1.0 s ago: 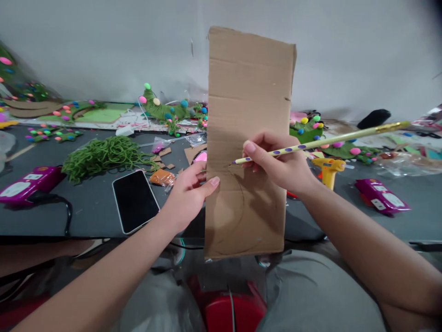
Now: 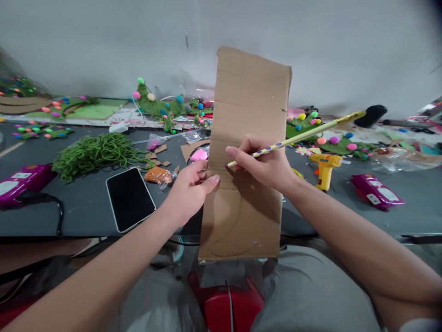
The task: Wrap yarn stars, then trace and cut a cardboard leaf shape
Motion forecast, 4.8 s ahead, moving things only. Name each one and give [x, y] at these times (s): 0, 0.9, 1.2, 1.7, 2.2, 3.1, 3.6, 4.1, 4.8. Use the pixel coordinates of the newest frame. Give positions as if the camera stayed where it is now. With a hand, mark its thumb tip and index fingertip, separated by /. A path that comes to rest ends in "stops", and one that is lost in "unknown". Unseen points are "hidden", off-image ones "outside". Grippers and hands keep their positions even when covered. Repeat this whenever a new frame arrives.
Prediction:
brown cardboard sheet: [245, 155] [191, 134] [153, 118] [167, 130] [174, 134] [174, 135] [173, 135] [175, 135] [215, 152]
yellow pencil with purple dots: [294, 140] [289, 154] [279, 176] [274, 183] [277, 184] [278, 187] [277, 187] [278, 186] [277, 190]
left hand: [228, 177]/[225, 163] [198, 161]/[194, 151] [197, 166]/[191, 150] [197, 168]/[194, 151] [197, 169]/[195, 151] [196, 170]/[196, 151] [196, 169]/[193, 150] [197, 172]/[196, 150] [204, 160]/[203, 145]
right hand: [227, 151]/[241, 164] [241, 152]/[237, 165] [237, 178]/[239, 182] [230, 190]/[234, 190] [229, 192]/[237, 193] [228, 197]/[235, 198] [228, 196]/[235, 198] [227, 196]/[235, 198] [226, 214]/[229, 209]

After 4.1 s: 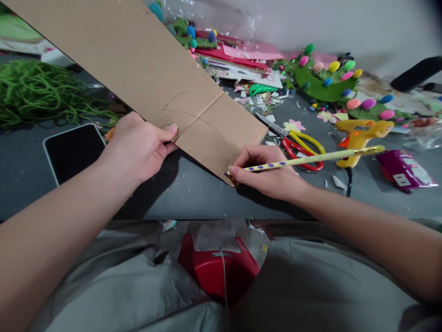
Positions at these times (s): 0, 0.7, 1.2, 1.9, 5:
brown cardboard sheet: [135, 57] [211, 101] [235, 114] [232, 115] [231, 116]
yellow pencil with purple dots: [305, 160] [339, 169] [238, 137] [237, 138] [230, 114]
left hand: [184, 135]/[181, 98] [194, 113]/[191, 87] [204, 116]/[215, 94] [206, 114]/[217, 101] [212, 119]/[216, 110]
right hand: [227, 172]/[238, 174] [228, 203]/[233, 194] [165, 185]/[191, 180] [174, 177]/[196, 183] [188, 166]/[212, 162]

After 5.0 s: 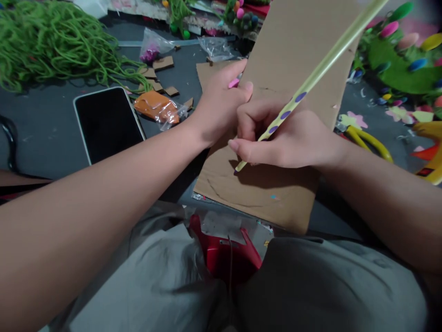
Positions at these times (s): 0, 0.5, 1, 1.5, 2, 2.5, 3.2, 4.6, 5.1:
brown cardboard sheet: [290, 92] [290, 92] [300, 67] [312, 36] [350, 18] [338, 32] [297, 73] [292, 111] [292, 111]
yellow pencil with purple dots: [311, 83] [303, 87] hidden hidden hidden hidden hidden hidden hidden
right hand: [227, 150]/[258, 150] [227, 153]/[257, 150] [308, 60]/[302, 98] unknown

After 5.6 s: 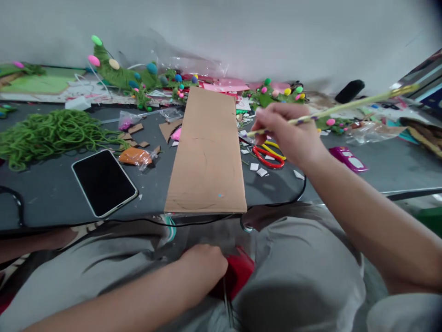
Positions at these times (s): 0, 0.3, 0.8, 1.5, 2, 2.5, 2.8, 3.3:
brown cardboard sheet: [208, 144] [208, 144] [208, 144] [208, 144] [208, 144] [208, 144] [216, 139] [218, 142]
yellow pencil with purple dots: [328, 112] [288, 160] [292, 180] [291, 181] [290, 172] [275, 175] [272, 184] [270, 185]
left hand: [211, 271]/[213, 276] [211, 254]/[210, 260] [200, 211]/[218, 197] [198, 212]/[219, 197] [192, 208]/[196, 175] [190, 210]/[191, 183] [204, 208]/[209, 189] [207, 207]/[205, 184]
right hand: [258, 111]/[256, 130] [235, 165]/[236, 165] [238, 179]/[245, 181] [236, 182]/[243, 184] [241, 170]/[248, 173] [230, 163]/[230, 164] [228, 181]/[235, 182] [227, 183]/[235, 188]

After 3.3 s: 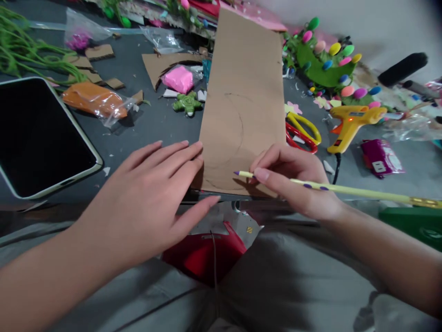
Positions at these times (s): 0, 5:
brown cardboard sheet: [245, 97] [230, 111]
yellow pencil with purple dots: [337, 188] [232, 103]
left hand: [212, 200]/[211, 164] [156, 214]/[178, 178]
right hand: [252, 169]/[259, 178] [170, 135]/[194, 139]

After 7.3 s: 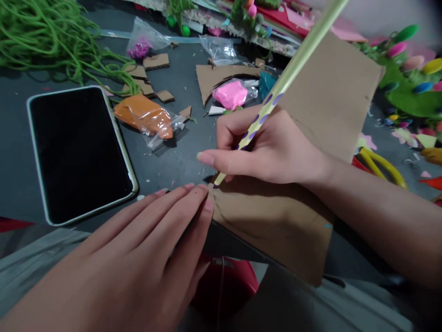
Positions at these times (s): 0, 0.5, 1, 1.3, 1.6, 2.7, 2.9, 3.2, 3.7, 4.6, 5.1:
brown cardboard sheet: [300, 148] [300, 148] [300, 148] [300, 148] [323, 149] hidden hidden hidden hidden hidden hidden
yellow pencil with purple dots: [280, 90] [280, 91] [319, 64] hidden outside hidden hidden hidden hidden hidden hidden
scissors with red and yellow handles: [374, 164] [374, 164] [374, 164] [374, 164] [374, 164] [374, 164] [374, 164] [374, 164] [367, 172] [363, 169] [362, 165]
right hand: [202, 159]/[234, 169] [201, 165]/[236, 171] [219, 89]/[257, 138] unknown

